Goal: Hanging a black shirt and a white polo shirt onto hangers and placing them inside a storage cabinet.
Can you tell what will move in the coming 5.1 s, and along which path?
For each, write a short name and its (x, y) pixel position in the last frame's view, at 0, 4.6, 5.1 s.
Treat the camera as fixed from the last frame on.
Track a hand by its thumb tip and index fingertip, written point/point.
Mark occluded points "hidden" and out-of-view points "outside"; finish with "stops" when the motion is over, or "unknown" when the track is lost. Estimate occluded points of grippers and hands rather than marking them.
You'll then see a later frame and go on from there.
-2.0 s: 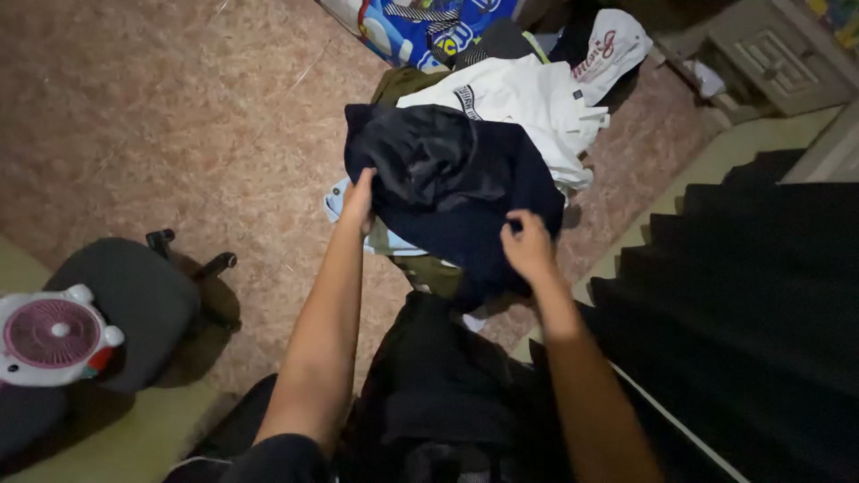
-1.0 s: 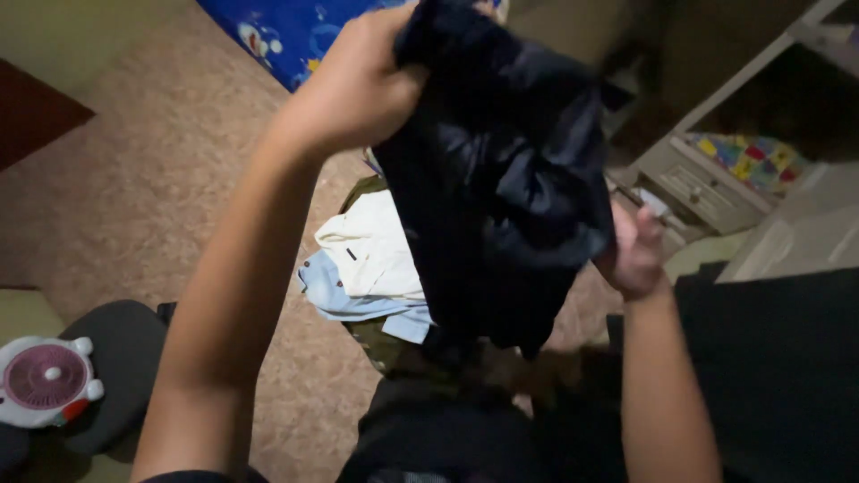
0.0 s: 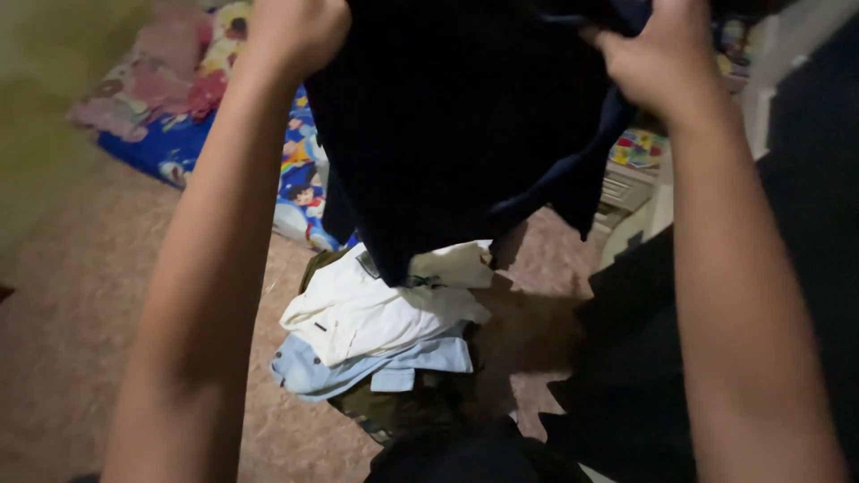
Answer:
dark navy blazer-style shirt: (463, 121) (521, 171) (587, 143)
right hand: (602, 43)/(637, 4) (690, 26)/(721, 36) (670, 70)/(698, 65)

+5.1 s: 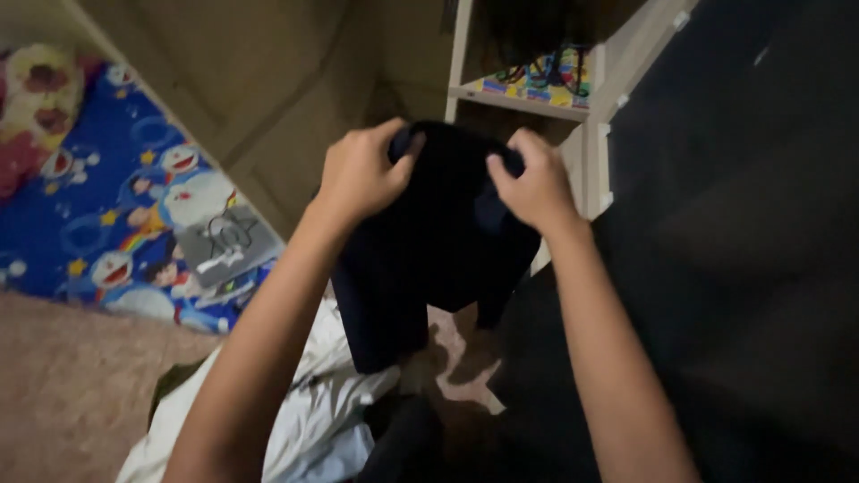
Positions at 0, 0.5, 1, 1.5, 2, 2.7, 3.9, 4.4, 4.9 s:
dark navy blazer-style shirt: (436, 228) (437, 177) (463, 95) (468, 69) (458, 63) (470, 57) (470, 7) outside (510, 51)
black plastic hanger: (530, 60) (530, 60) (530, 60) (528, 53) (567, 69) outside outside outside outside
left hand: (417, 143)/(407, 133) (472, 131)/(468, 131) (477, 78)/(464, 87) (473, 50)/(460, 60) (486, 6)/(467, 31) outside outside outside outside
right hand: (490, 157)/(511, 150) (496, 162)/(500, 158) (516, 95)/(517, 105) (523, 85)/(518, 95) (554, 158)/(551, 163) (548, 38)/(543, 44) (544, 3)/outside outside outside

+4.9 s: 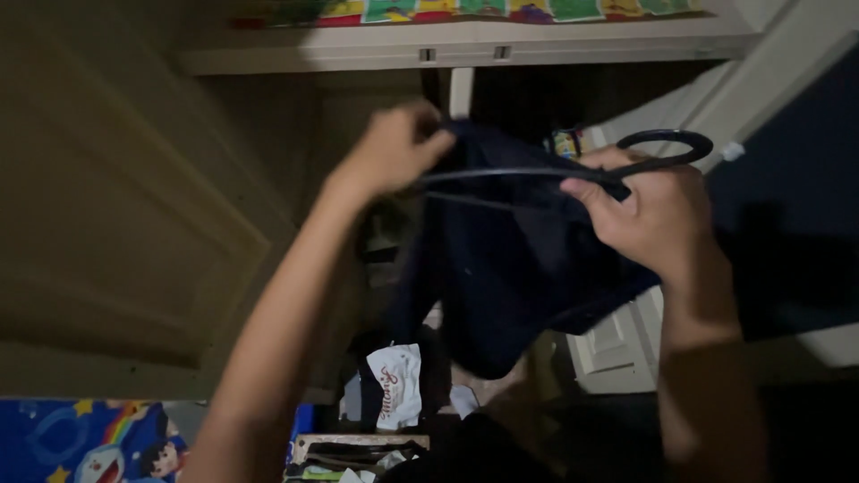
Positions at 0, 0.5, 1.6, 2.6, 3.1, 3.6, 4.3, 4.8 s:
dark navy blazer-style shirt: (523, 248) (516, 237) (519, 228) (430, 215) (389, 187) (481, 200) (492, 220) (465, 251)
black plastic hanger: (570, 177) (601, 166) (605, 105) (556, 194) (408, 26) outside outside (555, 3)
left hand: (449, 137)/(442, 124) (452, 154)/(449, 136) (475, 153)/(465, 111) (453, 115)/(406, 85) (335, 77)/(289, 69) (392, 20)/(350, 21) (278, 36)/(282, 67) (395, 128)/(343, 43)
right hand: (565, 181)/(580, 165) (602, 176)/(615, 160) (622, 132)/(638, 136) (556, 154)/(576, 146) (533, 80)/(540, 65) (577, 43)/outside (619, 48)/(664, 45) (593, 55)/(636, 63)

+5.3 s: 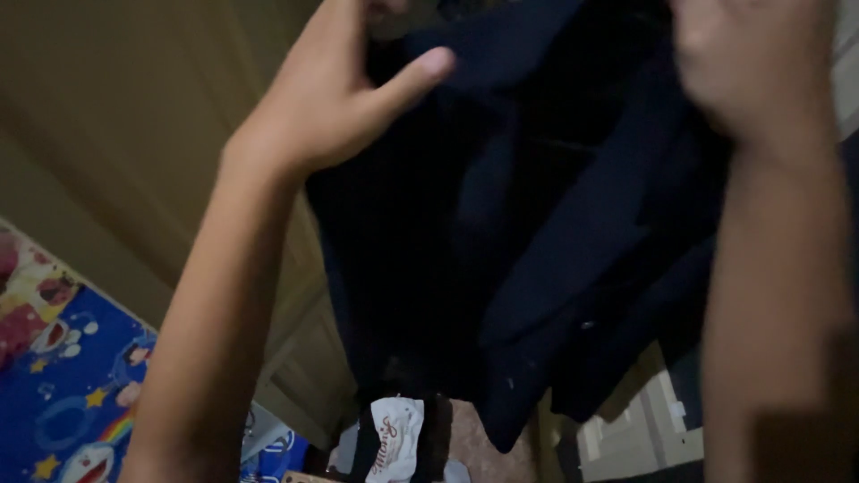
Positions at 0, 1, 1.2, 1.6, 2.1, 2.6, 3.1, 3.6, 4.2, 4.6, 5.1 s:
dark navy blazer-style shirt: (517, 215) (544, 181) (528, 202) (544, 208) (551, 192) (489, 250) (476, 212) (440, 232) (468, 262) (502, 233) (503, 237)
black plastic hanger: (591, 101) (608, 74) (661, 16) outside outside (618, 7) outside outside (565, 11) outside outside
left hand: (430, 64)/outside (436, 43)/outside (442, 46)/(398, 29) (409, 58)/outside (355, 19)/(386, 20) (554, 63)/(538, 27) outside/(405, 33) outside outside/(388, 57) (363, 30)/(347, 44) (347, 177)/(314, 81)
right hand: outside/(698, 20) outside outside outside outside (653, 10)/outside (638, 46)/(637, 53) (610, 130)/(621, 107) outside outside outside

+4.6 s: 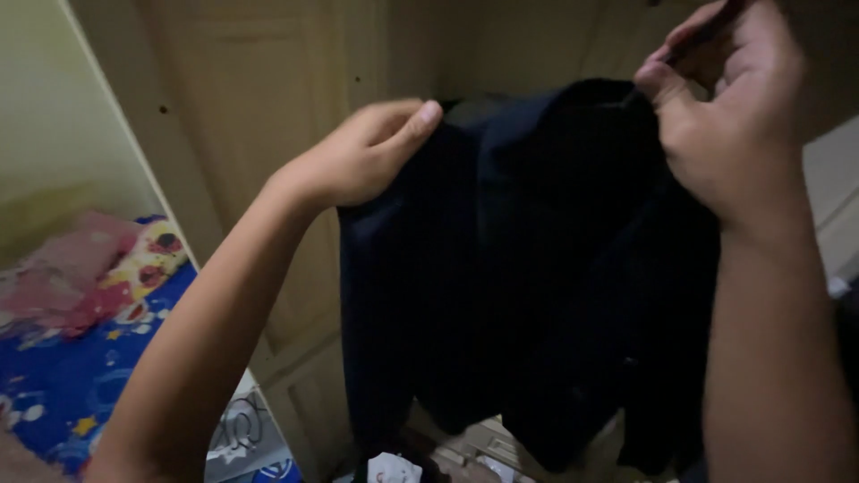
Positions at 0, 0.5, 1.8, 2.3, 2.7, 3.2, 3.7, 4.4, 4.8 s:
dark navy blazer-style shirt: (523, 275) (524, 279) outside outside (414, 465) (482, 374) (484, 336) (441, 278) (432, 234)
black plastic hanger: (638, 94) (673, 88) hidden hidden hidden (482, 406) (466, 388) (438, 283) hidden
left hand: (437, 116)/(426, 126) (408, 209)/(398, 145) (414, 433)/(388, 397) outside outside/(464, 457) (459, 426)/(443, 437) (432, 400)/(416, 388) (420, 289)/(414, 273) (400, 296)/(397, 300)
right hand: (647, 64)/(672, 56) (662, 87)/(683, 79) unknown

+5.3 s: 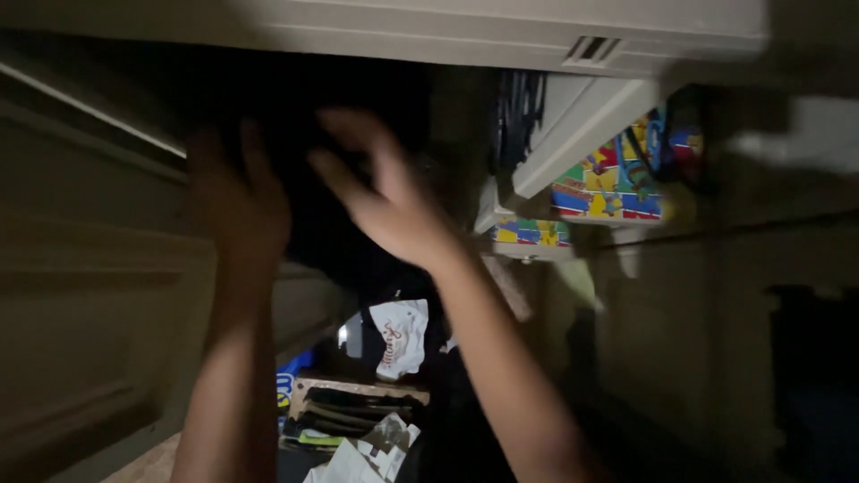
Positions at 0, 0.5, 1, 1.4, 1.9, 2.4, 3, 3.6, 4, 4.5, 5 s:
dark navy blazer-style shirt: (322, 174) (301, 149) (319, 150) (321, 121) (343, 148) (343, 148) (343, 148) hidden hidden hidden hidden
white polo shirt with lettered stripe: (365, 456) (365, 456) (365, 456) (365, 456) (365, 456) (365, 456) (365, 456) (365, 456) (138, 464) outside (232, 470)
left hand: (252, 128)/(238, 115) (240, 72)/(216, 44) (264, 110)/(229, 58) (315, 172)/(278, 160) (327, 222)/(327, 219) (355, 365)/(352, 356) (156, 420)/(99, 426) outside outside outside outside
right hand: (328, 172)/(334, 133) (524, 356)/(521, 344) (518, 356)/(516, 346) (511, 347)/(509, 338) (510, 340)/(506, 330) (492, 306)/(490, 293) (491, 363)/(488, 352) outside outside outside outside

